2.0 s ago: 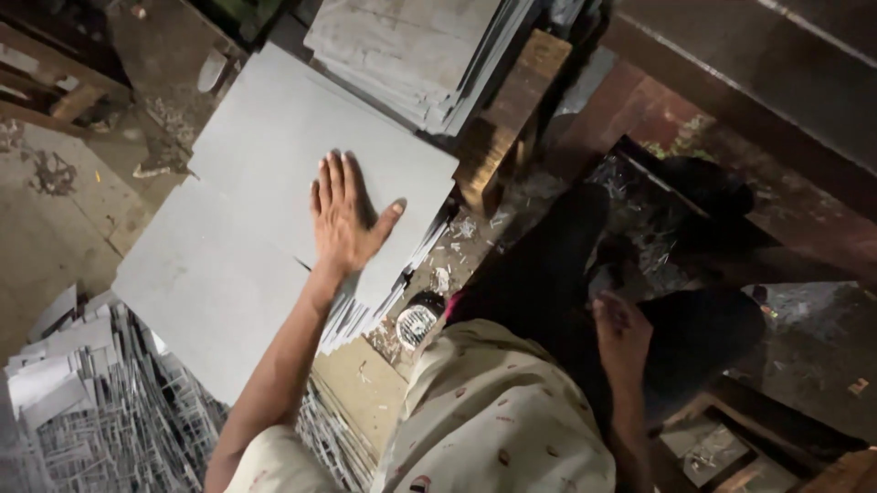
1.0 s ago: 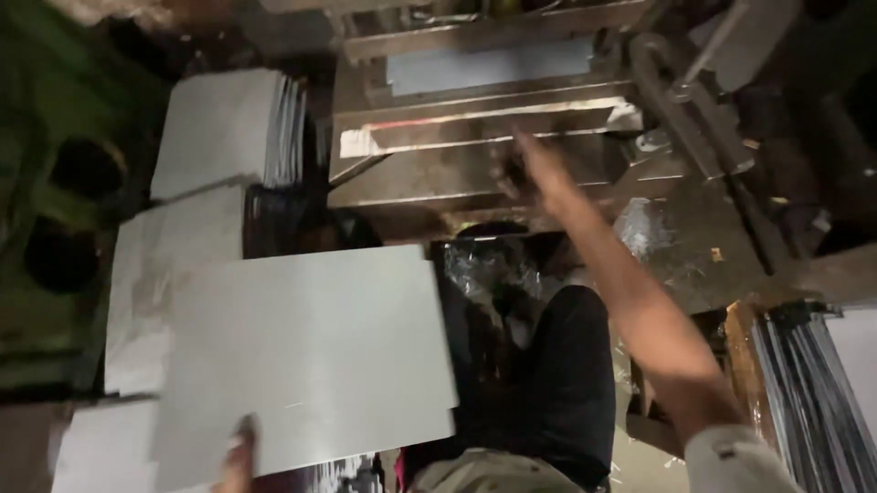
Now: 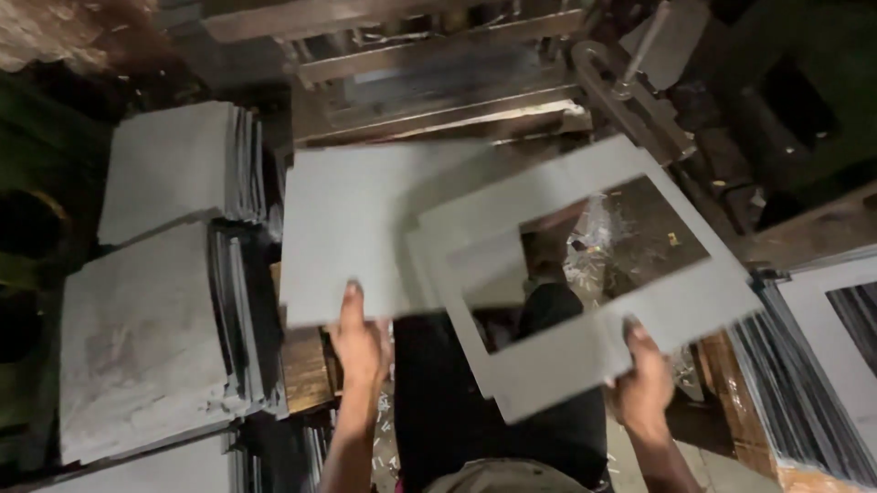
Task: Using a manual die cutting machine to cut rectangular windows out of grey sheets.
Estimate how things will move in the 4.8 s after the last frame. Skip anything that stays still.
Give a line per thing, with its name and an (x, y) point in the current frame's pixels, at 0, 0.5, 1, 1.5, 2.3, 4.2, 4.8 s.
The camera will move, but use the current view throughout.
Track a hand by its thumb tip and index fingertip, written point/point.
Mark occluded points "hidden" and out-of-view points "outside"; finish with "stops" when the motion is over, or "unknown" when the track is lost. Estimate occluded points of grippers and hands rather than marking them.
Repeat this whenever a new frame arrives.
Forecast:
grey sheet: (582, 271) (629, 356) (609, 368) (860, 373) hidden (810, 306) (810, 306)
grey sheet: (397, 230) (436, 120) (457, 88) (456, 78) hidden (482, 112) (668, 303)
grey sheet: hidden hidden hidden hidden outside (344, 363) (428, 187)
left hand: (354, 288)/(350, 271) (418, 156)/(414, 169) (450, 109)/(454, 121) (491, 311)/(491, 312) (314, 442)/(297, 415) (314, 456)/(312, 450) (379, 208)/(379, 197)
right hand: (638, 333)/(625, 318) (639, 430)/(658, 414) (659, 434)/(651, 423) (836, 451)/(788, 433) (521, 350)/(511, 350) (489, 154)/(473, 164) (644, 400)/(652, 384)

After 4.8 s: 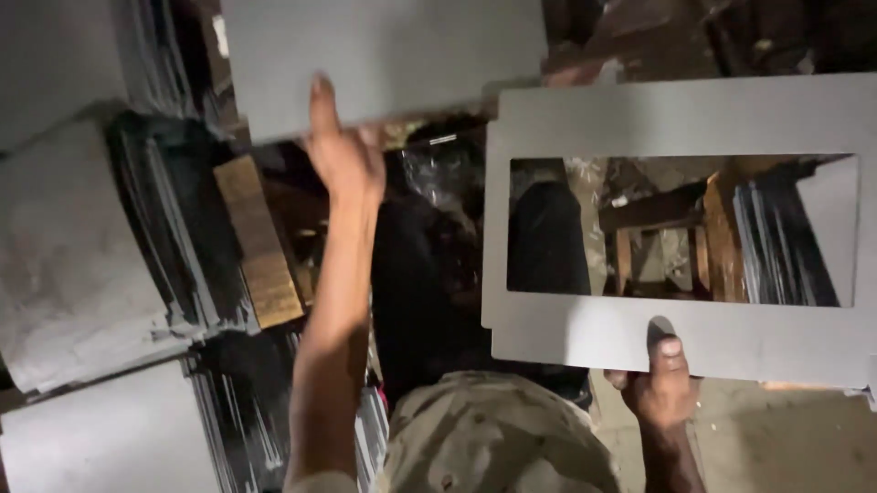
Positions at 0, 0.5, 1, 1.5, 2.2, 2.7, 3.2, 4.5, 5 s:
grey sheet: (681, 229) (587, 238) (592, 240) (839, 288) outside stops
grey sheet: (384, 55) outside outside outside outside outside outside outside outside
left hand: (318, 85)/(324, 67) (334, 30)/(326, 23) (374, 4)/outside (473, 210)/(475, 220) (455, 256)/(455, 241) (468, 253)/(466, 245) (282, 324)/(265, 298) unknown
right hand: (627, 340)/(640, 320) (614, 331)/(588, 328) (605, 321)/(581, 316) (711, 341)/(669, 325) (807, 286)/(864, 288) (787, 274)/outside (563, 212)/(584, 189) (472, 150)/(467, 140) outside

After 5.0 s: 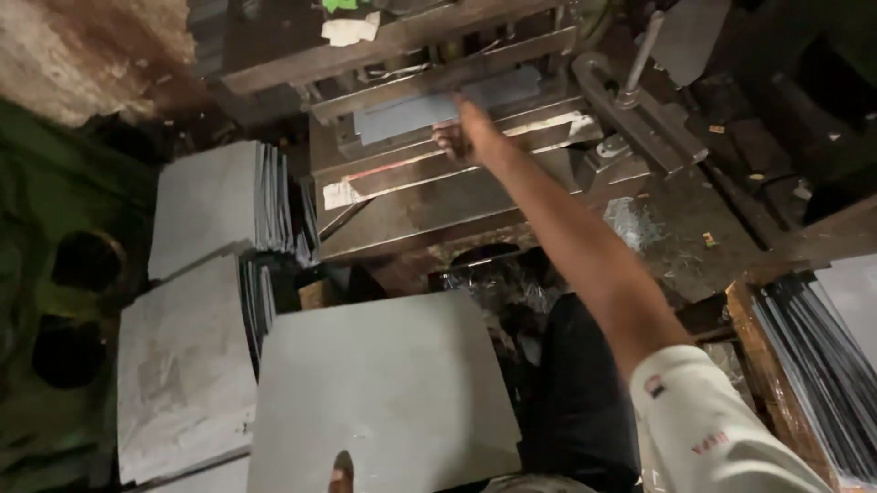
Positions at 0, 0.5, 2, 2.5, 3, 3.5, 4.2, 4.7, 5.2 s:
grey sheet: (445, 105) (476, 136) (595, 344) (701, 341) outside stops
grey sheet: hidden hidden (437, 83) (420, 96) stops
right hand: (454, 92)/(436, 126) (502, 186)/(504, 184) (635, 405)/(628, 400) (745, 433)/(701, 421) (781, 412)/(755, 421) (799, 373)/outside (586, 336)/(601, 322) (456, 368)/(462, 343) (455, 372)/(455, 352)

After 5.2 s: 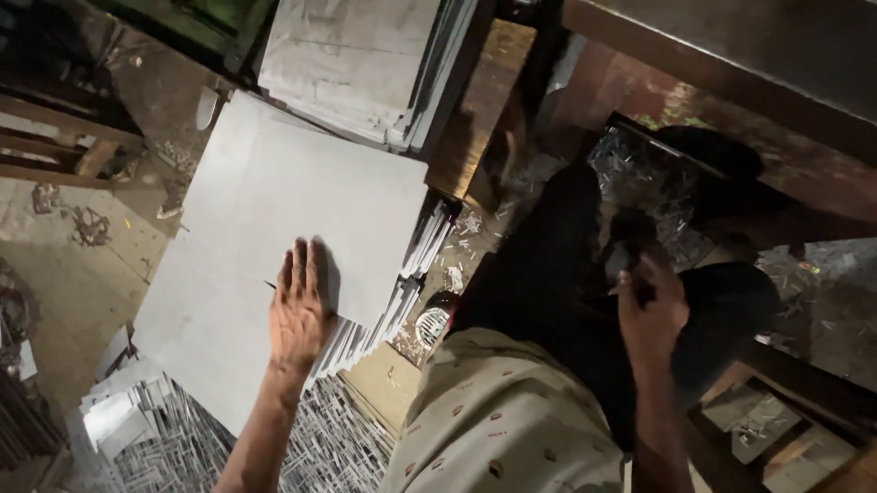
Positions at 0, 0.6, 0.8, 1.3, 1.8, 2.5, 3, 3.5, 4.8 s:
grey sheet: outside outside outside outside outside (838, 433) outside outside hidden
grey sheet: (326, 219) (415, 202) (532, 200) (579, 191) (828, 12) outside outside stops
left hand: (334, 305)/(312, 243) (373, 257)/(368, 254) (464, 247)/(463, 240) (521, 233)/(527, 214) (771, 49)/(768, 31) outside (876, 177)/outside (651, 284)/(650, 271) (550, 252)/(559, 222)
right hand: (626, 275)/(645, 259) outside outside outside (805, 475)/(813, 465) (761, 490)/(761, 472) outside/(751, 479) outside (725, 332)/(768, 321)

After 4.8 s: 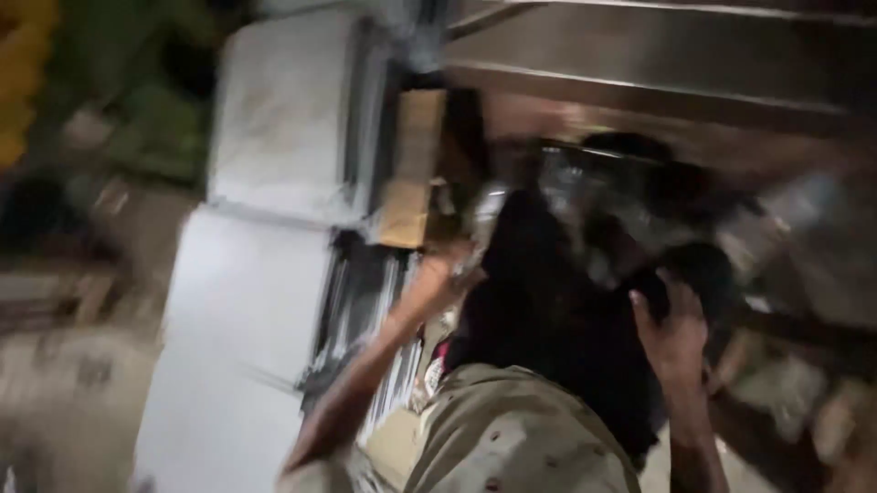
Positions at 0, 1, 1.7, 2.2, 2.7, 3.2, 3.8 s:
grey sheet: outside outside outside outside (711, 215) (760, 335) (701, 317)
grey sheet: (249, 294) (231, 343) (384, 246) (501, 232) (522, 130) outside outside
left hand: (472, 278)/(471, 249) (287, 405)/(256, 351) (330, 321)/(332, 303) (447, 275)/(443, 260) (468, 185)/(470, 173) outside outside
right hand: (637, 296)/(665, 275) (544, 286)/(553, 270) (667, 102)/(657, 107) outside (704, 328)/(757, 308) (787, 438)/(751, 414) (723, 410)/(700, 393)

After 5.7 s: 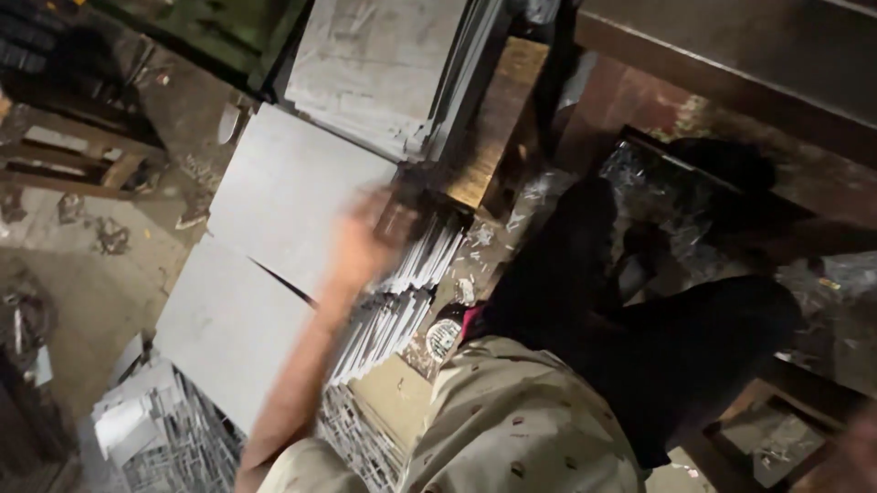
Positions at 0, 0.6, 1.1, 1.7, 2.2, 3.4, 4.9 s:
grey sheet: hidden hidden hidden outside outside (800, 410) outside
grey sheet: (295, 192) (295, 192) (267, 208) (614, 224) (617, 228) outside outside
left hand: (401, 212)/(394, 189) (373, 279)/(317, 218) (254, 305)/(257, 273) (494, 257)/(504, 239) (511, 245)/(514, 233) outside (614, 287)/(618, 280)
right hand: (830, 390)/outside (671, 308)/(707, 288) (665, 283)/(681, 271) outside/(866, 48) outside (742, 479)/(752, 475) outside

